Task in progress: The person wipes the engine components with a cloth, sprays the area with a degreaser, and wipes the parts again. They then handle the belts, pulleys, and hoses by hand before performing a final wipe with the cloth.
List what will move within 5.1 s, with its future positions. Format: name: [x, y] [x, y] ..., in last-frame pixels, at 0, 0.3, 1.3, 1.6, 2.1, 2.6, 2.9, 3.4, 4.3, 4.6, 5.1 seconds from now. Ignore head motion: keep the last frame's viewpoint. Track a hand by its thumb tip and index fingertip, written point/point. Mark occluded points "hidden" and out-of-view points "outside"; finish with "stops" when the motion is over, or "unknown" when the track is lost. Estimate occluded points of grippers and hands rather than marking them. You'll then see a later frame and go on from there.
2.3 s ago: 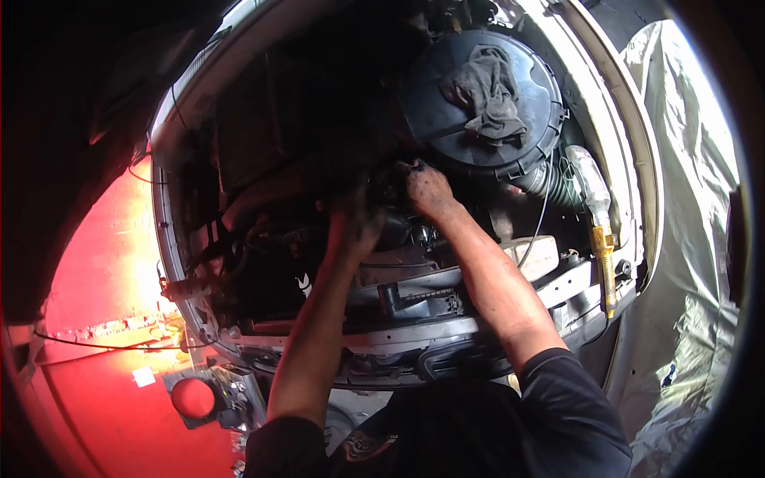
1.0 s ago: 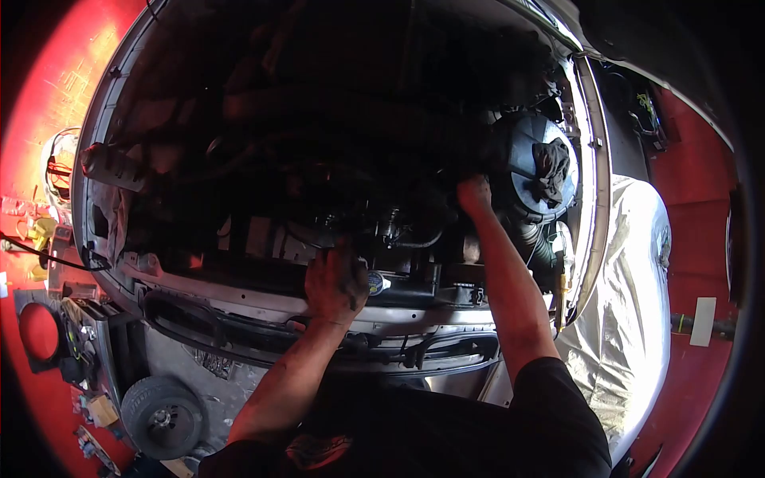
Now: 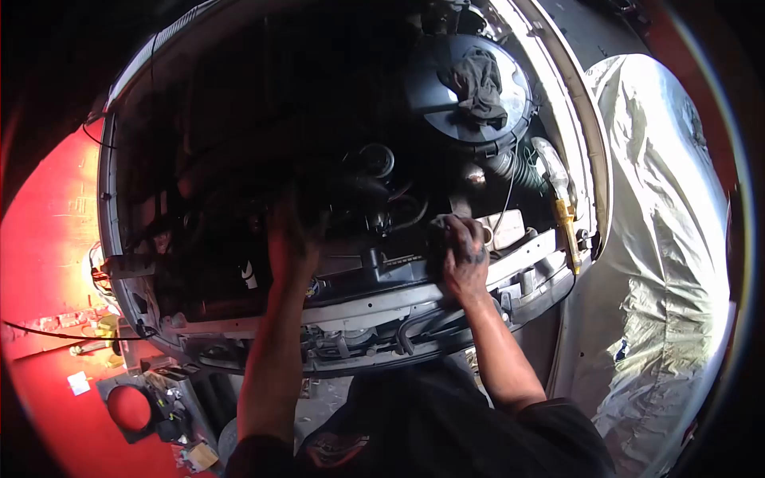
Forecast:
black rubber radiator hose: [355, 188] [353, 190] [362, 181] [367, 176] [397, 201] stops
small flat metal bracket: [441, 221] [458, 213] [413, 190] hidden hidden hidden hidden hidden hidden hidden hidden
left hand: [322, 214]/[297, 189] [338, 182]/[317, 171] [353, 179]/[351, 173] [365, 175]/[365, 170] [417, 260]/[405, 233] [336, 285]/[322, 258] [283, 276]/[267, 257] [294, 278]/[275, 256] [291, 277]/[273, 256] [295, 278]/[275, 254] [297, 280]/[277, 256]
right hand: [452, 233]/[452, 216] [459, 228]/[458, 212] [407, 217]/[404, 202] [385, 192]/[374, 167] [438, 213]/[441, 204] [413, 208]/[415, 193] [371, 171]/[357, 164] [383, 176]/[370, 172] [365, 170]/[363, 162] [367, 169]/[372, 160] [365, 161]/[379, 147]

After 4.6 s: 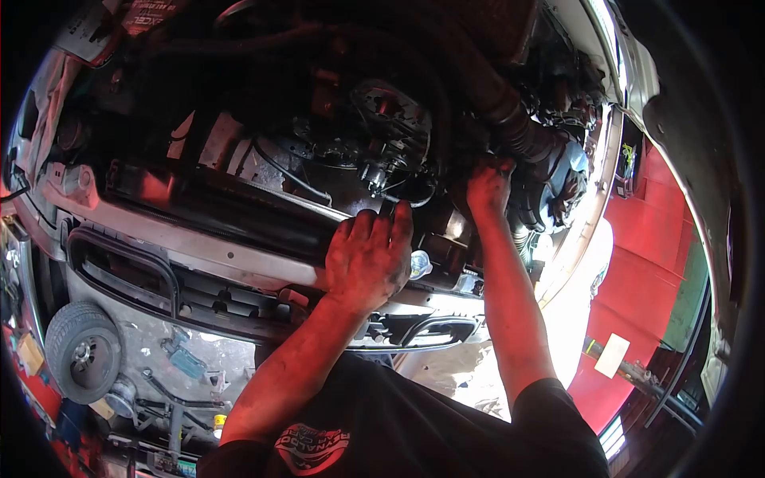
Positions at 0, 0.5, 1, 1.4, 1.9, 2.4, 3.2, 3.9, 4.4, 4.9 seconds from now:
left hand: [393, 240]/[403, 200] [393, 244]/[403, 203] [395, 242]/[401, 204] [395, 238]/[403, 205] [389, 240]/[396, 199] [379, 232]/[396, 198] [384, 230]/[393, 200] [389, 234]/[390, 210] [392, 235]/[394, 215] [396, 233]/[400, 212]
right hand: [472, 165]/[478, 161] [476, 158]/[490, 158] [476, 153]/[486, 156] [475, 175]/[476, 165] [478, 170]/[480, 163] [481, 185]/[479, 169] [531, 193]/[532, 183] [490, 167]/[493, 163] [510, 180]/[508, 176] [521, 185]/[519, 177]

